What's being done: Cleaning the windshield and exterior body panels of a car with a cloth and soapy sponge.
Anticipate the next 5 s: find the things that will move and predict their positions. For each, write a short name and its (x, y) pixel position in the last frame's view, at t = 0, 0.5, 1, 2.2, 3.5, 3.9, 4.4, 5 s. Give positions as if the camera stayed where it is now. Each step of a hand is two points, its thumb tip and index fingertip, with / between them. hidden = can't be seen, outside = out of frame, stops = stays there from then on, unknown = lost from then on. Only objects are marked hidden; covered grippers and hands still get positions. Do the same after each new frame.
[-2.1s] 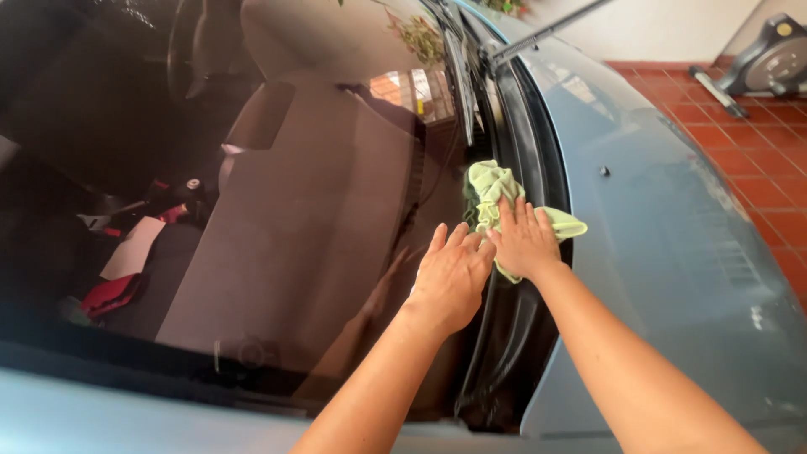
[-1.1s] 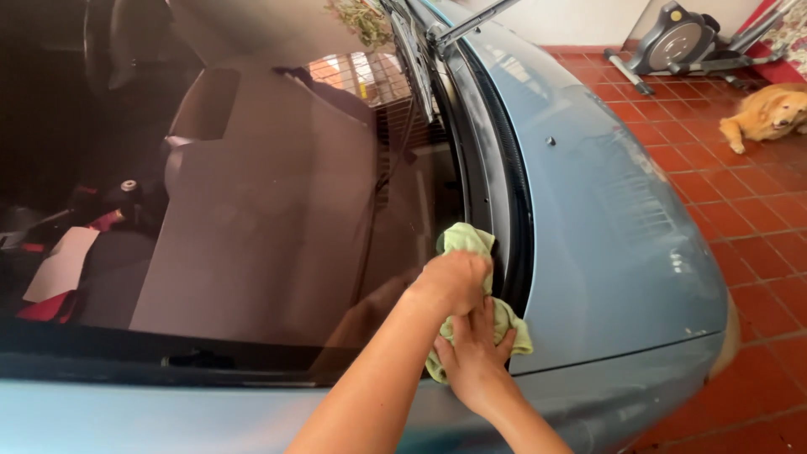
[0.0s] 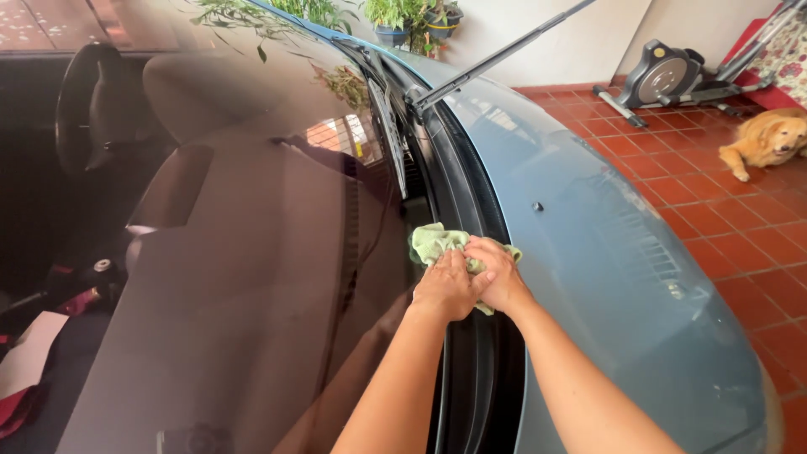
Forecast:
light green cloth: (451, 251) (440, 194) (435, 175) (459, 365) (449, 311) (450, 309) (451, 309) (450, 387)
left hand: (494, 271)/(458, 250) (481, 208)/(441, 193) (470, 188)/(434, 175) (488, 444)/(454, 376) (468, 334)/(454, 290) (472, 330)/(456, 287) (473, 340)/(460, 295) (466, 434)/(461, 382)
right hand: (465, 269)/(466, 253) (450, 214)/(449, 195) (444, 198)/(441, 182) (465, 421)/(459, 366) (493, 236)/(489, 228) (481, 235)/(488, 232) (522, 238)/(518, 241) outside

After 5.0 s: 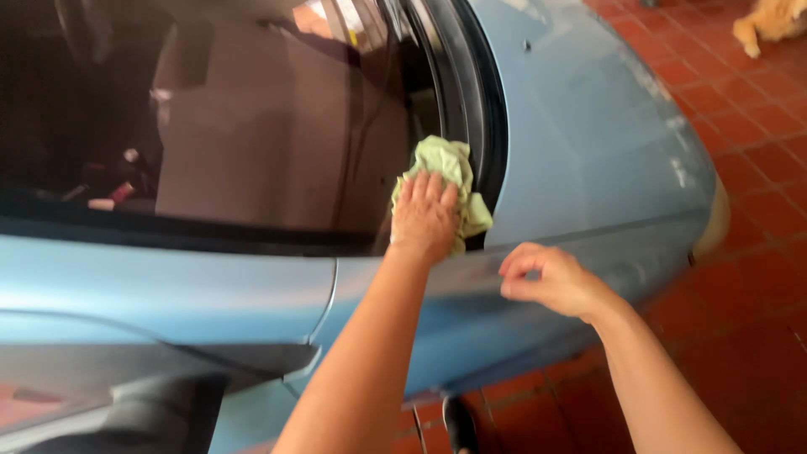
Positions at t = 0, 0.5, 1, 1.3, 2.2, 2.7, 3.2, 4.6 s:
light green cloth: (443, 187) (443, 203) (449, 170) (444, 137) (448, 132) (447, 207) (413, 211) outside
left hand: (457, 219)/(452, 184) (446, 231)/(453, 211) (450, 198)/(454, 154) (448, 159)/(450, 121) (452, 157)/(456, 121) (445, 237)/(457, 212) (377, 217)/(368, 166) outside
right hand: (509, 278)/(512, 282) (515, 250)/(514, 239) (490, 103)/(489, 100) (481, 81)/(480, 73) (489, 118)/(491, 118) (495, 301)/(512, 303) (400, 218)/(417, 182) outside

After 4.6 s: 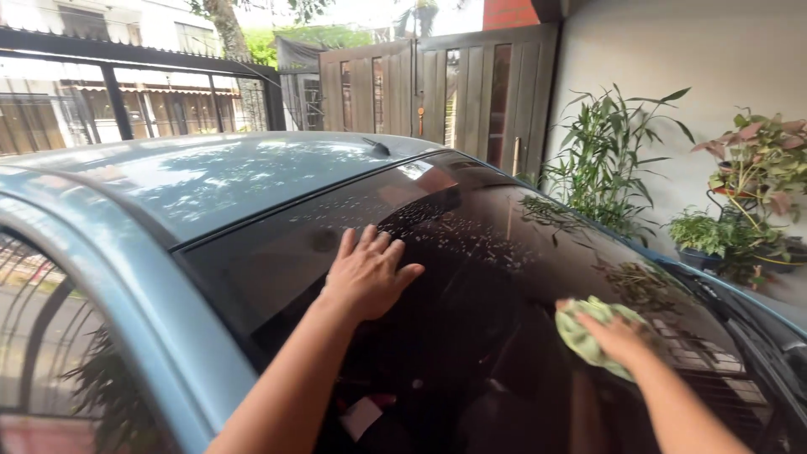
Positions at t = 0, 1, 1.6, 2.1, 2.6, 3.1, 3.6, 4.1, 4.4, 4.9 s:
light green cloth: (603, 335) (356, 219) (262, 288) (414, 253) (550, 283) (328, 244) (630, 293) (407, 183) (349, 201) (233, 259)
left hand: (417, 267)/(394, 239) (323, 180)/(296, 167) (211, 216)/(201, 208) (284, 174)/(283, 174) (395, 222)/(374, 203) (387, 217)/(361, 192) (385, 220)/(357, 199) (373, 199)/(347, 182) (353, 167)/(325, 149) (321, 167)/(289, 162)
right hand: (577, 312)/(615, 306) (306, 239)/(294, 206) (209, 283)/(211, 260) (422, 213)/(447, 208) (518, 268)/(542, 254) (340, 252)/(336, 214) (604, 277)/(618, 283) (393, 188)/(408, 182) (316, 221)/(307, 184) (238, 304)/(229, 262)

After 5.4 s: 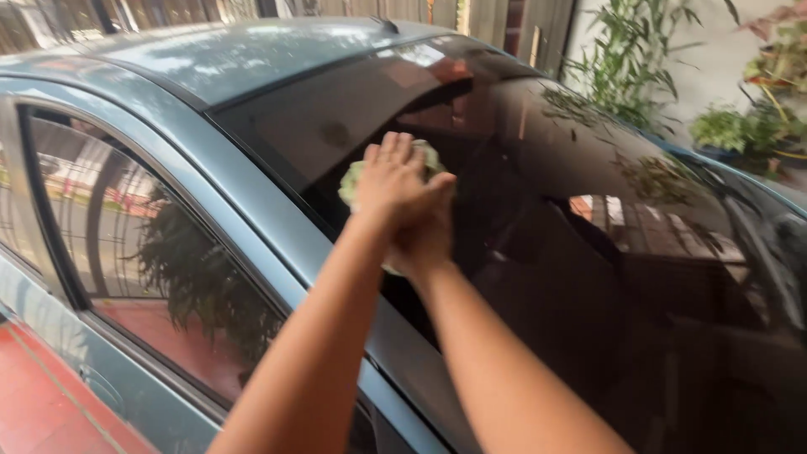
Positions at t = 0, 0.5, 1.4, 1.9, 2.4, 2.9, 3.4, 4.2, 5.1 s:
light green cloth: (391, 192) (751, 453) (486, 287) (353, 165) (447, 248) outside outside (742, 336) (629, 195)
left hand: (452, 178)/(418, 145) outside/(803, 435) (536, 316)/(510, 250) (369, 167)/(351, 134) (501, 261)/(476, 207) outside outside outside/(767, 326) (684, 243)/(654, 205)
right hand: (374, 228)/(394, 179) outside/(714, 430) (452, 345)/(459, 300) (311, 213)/(325, 159) (420, 300)/(440, 244) outside outside (707, 369)/(717, 328) (614, 236)/(609, 206)

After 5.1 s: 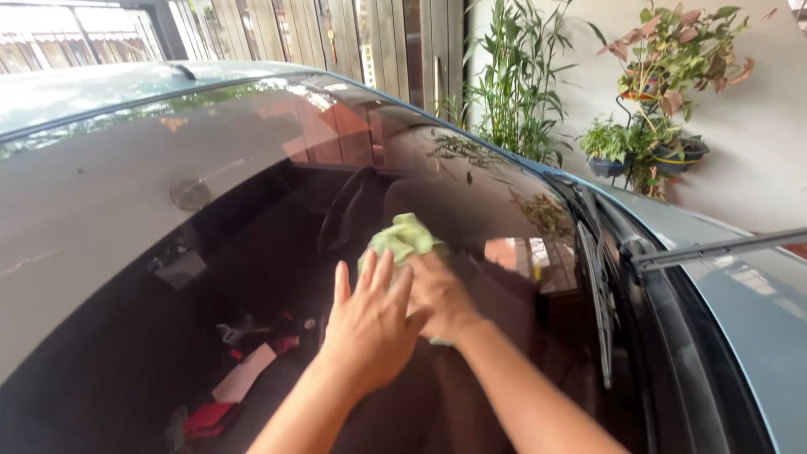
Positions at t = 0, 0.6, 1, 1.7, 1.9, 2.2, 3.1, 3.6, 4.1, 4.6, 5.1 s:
light green cloth: (406, 252) (572, 398) outside outside outside outside outside outside outside outside hidden
black windshield wiper: (738, 245) (738, 245) (738, 245) outside outside outside (542, 422) (522, 445) stops
left hand: (429, 317)/(406, 270) (472, 379)/(440, 333) outside/(669, 432) outside outside outside outside outside outside outside unknown
right hand: (391, 303)/(386, 266) (562, 451)/(565, 399) outside outside outside outside outside outside outside outside unknown

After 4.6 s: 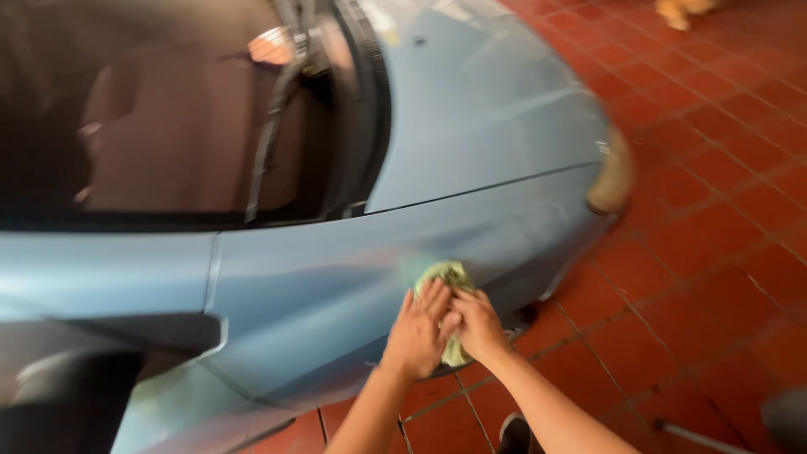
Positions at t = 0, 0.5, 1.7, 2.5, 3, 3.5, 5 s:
light green cloth: (446, 296) (562, 373) outside outside outside stops
left hand: (457, 315)/(446, 284) (624, 397)/(589, 314) outside outside outside outside outside
right hand: (451, 313)/(440, 292) (610, 354)/(599, 336) outside outside outside outside outside

